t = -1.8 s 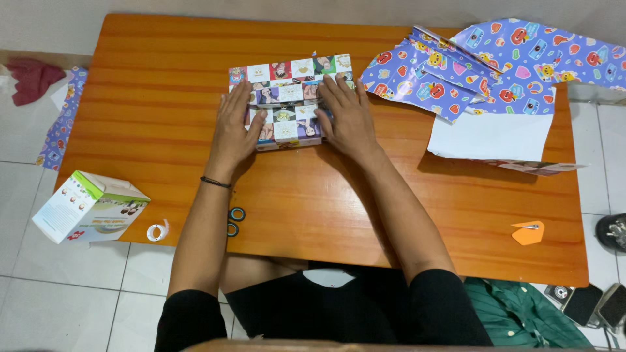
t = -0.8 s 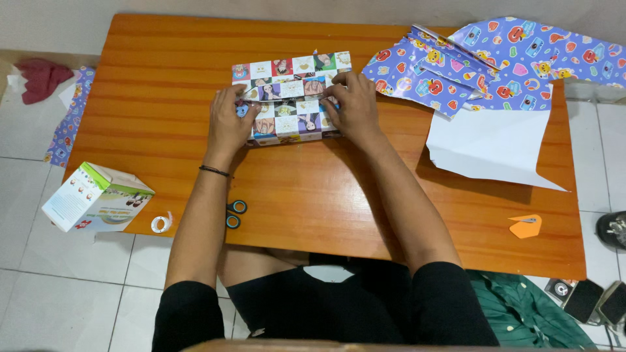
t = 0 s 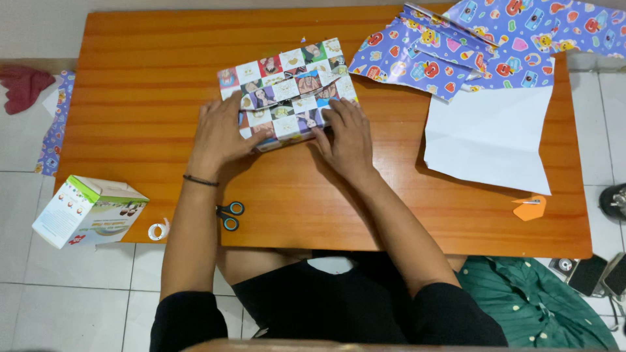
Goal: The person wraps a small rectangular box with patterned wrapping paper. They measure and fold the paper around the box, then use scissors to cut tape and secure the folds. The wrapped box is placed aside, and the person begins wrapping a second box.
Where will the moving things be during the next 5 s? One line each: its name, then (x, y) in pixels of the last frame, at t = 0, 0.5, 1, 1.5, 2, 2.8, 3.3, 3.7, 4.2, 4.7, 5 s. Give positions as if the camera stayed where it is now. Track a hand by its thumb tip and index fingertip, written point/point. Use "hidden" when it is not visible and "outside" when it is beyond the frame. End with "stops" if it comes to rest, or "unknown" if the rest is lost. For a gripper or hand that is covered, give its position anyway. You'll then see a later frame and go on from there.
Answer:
box wrapped in checkered cartoon paper: (289, 94) (314, 125) (326, 118) (323, 122) (315, 122) (314, 121) (313, 122) (318, 119) (314, 118) (305, 137) (304, 143)
left hand: (266, 135)/(241, 94) (289, 137)/(281, 131) (302, 118)/(289, 116) (305, 140)/(287, 109) (291, 155)/(287, 150) (286, 152)/(282, 143) (293, 160)/(284, 145) (297, 133)/(288, 126) (285, 155)/(276, 148) (263, 162)/(262, 154) (256, 154)/(251, 148)
right hand: (314, 131)/(325, 111) (330, 145)/(332, 134) (316, 158)/(317, 146) (314, 160)/(315, 145) (339, 129)/(353, 105) (298, 170)/(293, 151) (304, 176)/(303, 149) (324, 171)/(323, 152) (354, 87)/(345, 73) (354, 127)/(352, 119) (344, 121)/(341, 110)

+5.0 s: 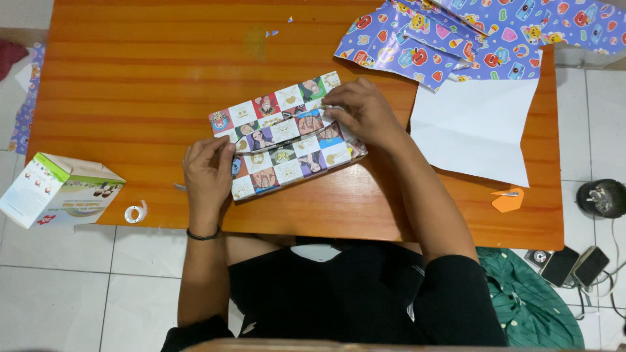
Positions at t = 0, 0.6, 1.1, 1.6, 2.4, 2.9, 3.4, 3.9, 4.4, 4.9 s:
box wrapped in checkered cartoon paper: (286, 136) (273, 134) (281, 134) (276, 134) (276, 130) (277, 132) (278, 134) (286, 132) (281, 136) (248, 129)
left hand: (233, 145)/(228, 139) (245, 156)/(237, 145) (282, 148)/(276, 140) (274, 148)/(270, 145) (262, 123)/(256, 118) (257, 129)/(251, 125) (241, 154)/(233, 142) (225, 154)/(215, 140) (254, 183)/(220, 151) (232, 163)/(205, 142)
right hand: (328, 116)/(326, 104) (319, 120)/(318, 110) (305, 138)/(299, 133) (321, 131)/(322, 124) (280, 121)/(282, 115) (306, 115)/(306, 109) (333, 115)/(336, 107) (357, 111)/(352, 100) (353, 130)/(342, 108) (331, 154)/(343, 102)

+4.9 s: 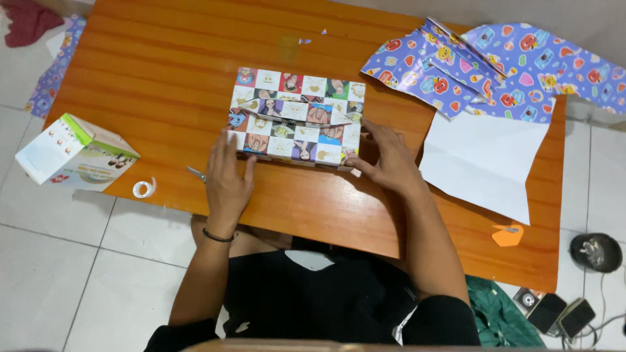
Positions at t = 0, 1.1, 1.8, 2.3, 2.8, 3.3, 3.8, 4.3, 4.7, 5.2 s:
box wrapped in checkered cartoon paper: (295, 117) outside outside (322, 2) stops
sheet of checkered wrapping paper with white back: (482, 161) (482, 161) (482, 161) (482, 161) (482, 161) (482, 161) (482, 161) (475, 71) (358, 143) (297, 140)
left hand: (254, 157)/(232, 134) (251, 31)/(241, 16) (257, 24)/(249, 8) (303, 105)/(294, 76) (319, 153)/(311, 119) (323, 191)/(314, 154) (298, 187)/(295, 162) (288, 184)/(286, 159) (297, 167)/(292, 142) (231, 152)/(211, 127)
right hand: (349, 163)/(367, 117) (349, 37)/(363, 12) (358, 27)/(376, 10) (332, 119)/(339, 98) (346, 183)/(357, 153) (360, 186)/(371, 162) (415, 149)/(428, 122) (450, 167)/(451, 153) (305, 223)/(302, 189) (317, 164)/(322, 128)

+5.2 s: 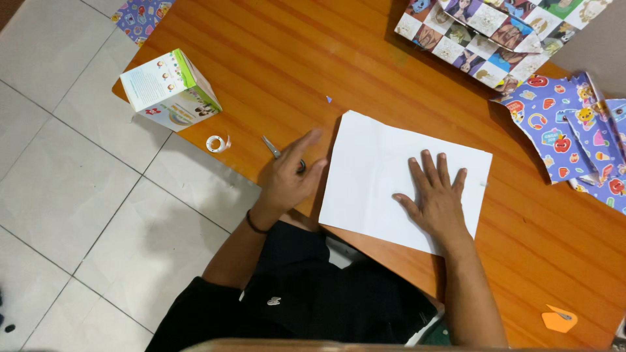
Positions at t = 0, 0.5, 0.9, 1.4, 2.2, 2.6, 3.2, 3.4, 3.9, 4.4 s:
sheet of checkered wrapping paper with white back: (403, 184) (406, 185) (429, 197) (454, 196) stops
small white and green box with rainbow print: (170, 91) (165, 83) (194, 75) (389, 182) (408, 184) (406, 172) (401, 186) (402, 186) (394, 179) (418, 178)
purple cartoon wrapping paper: (577, 132) (577, 132) (577, 132) (577, 132) (577, 132) (577, 132) (577, 132) (577, 132) outside outside
left hand: (320, 161)/(312, 132) (181, 126)/(115, 85) (194, 112)/(172, 80) (385, 184)/(369, 148) (388, 211)/(384, 161) (373, 181)/(371, 143) (385, 224)/(377, 141) (382, 217)/(384, 151) (378, 209)/(376, 149) (392, 213)/(398, 135)
right hand: (393, 197)/(412, 161) (395, 195)/(416, 159) (401, 201)/(424, 166) (442, 186)/(448, 166) (433, 197)/(459, 161) (424, 203)/(439, 189) (436, 217)/(451, 199) (510, 139)/(554, 110) (566, 128)/(617, 113) (484, 176)/(501, 156)

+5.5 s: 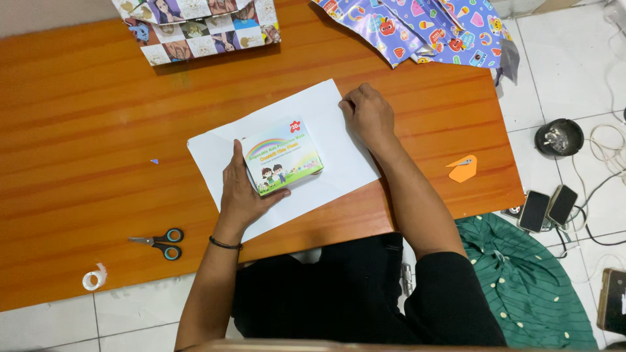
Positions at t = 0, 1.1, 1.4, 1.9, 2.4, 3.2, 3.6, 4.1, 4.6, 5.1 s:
sheet of checkered wrapping paper with white back: (285, 160) (285, 160) (285, 160) (285, 160) (285, 160) (285, 160) (285, 157) (283, 152) (275, 155) (273, 155)
left hand: (290, 197)/(234, 140) (292, 193)/(237, 141) (292, 198)/(237, 143) (295, 198)/(240, 142) (294, 199)/(237, 143) (292, 199)/(241, 144) (292, 195)/(245, 142) (291, 194)/(249, 140) (284, 197)/(251, 150) (230, 162)/(221, 115)
right hand: (341, 104)/(346, 101) (387, 92)/(378, 84) (393, 92)/(397, 80) (396, 93)/(395, 88) (397, 93)/(394, 88) (361, 119)/(369, 115) (347, 177)/(372, 156) (340, 158)/(347, 149) (340, 159)/(340, 148) (345, 157)/(345, 145)

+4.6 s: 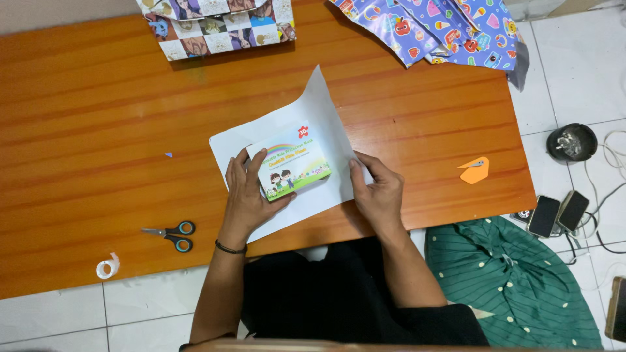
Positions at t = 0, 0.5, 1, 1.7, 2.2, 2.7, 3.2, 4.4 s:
sheet of checkered wrapping paper with white back: (289, 159) (293, 156) (291, 162) (282, 173) (292, 169) (300, 169) (305, 177) (299, 184)
small white and green box with rainbow print: (290, 162) (285, 149) (300, 155) (292, 173) (300, 169) (304, 169) (311, 173) (308, 184)
left hand: (293, 198)/(263, 150) (241, 161)/(234, 113) (293, 194)/(307, 157) (301, 200)/(282, 138) (308, 155)/(306, 125) (314, 165)/(308, 135) (318, 177)/(311, 150) (245, 163)/(233, 146)
right hand: (352, 162)/(353, 151) (358, 160)/(358, 149) (348, 165)/(348, 152) (307, 204)/(302, 182) (320, 210)/(309, 182) (347, 190)/(343, 166) (351, 122)/(348, 111) (313, 203)/(311, 167)

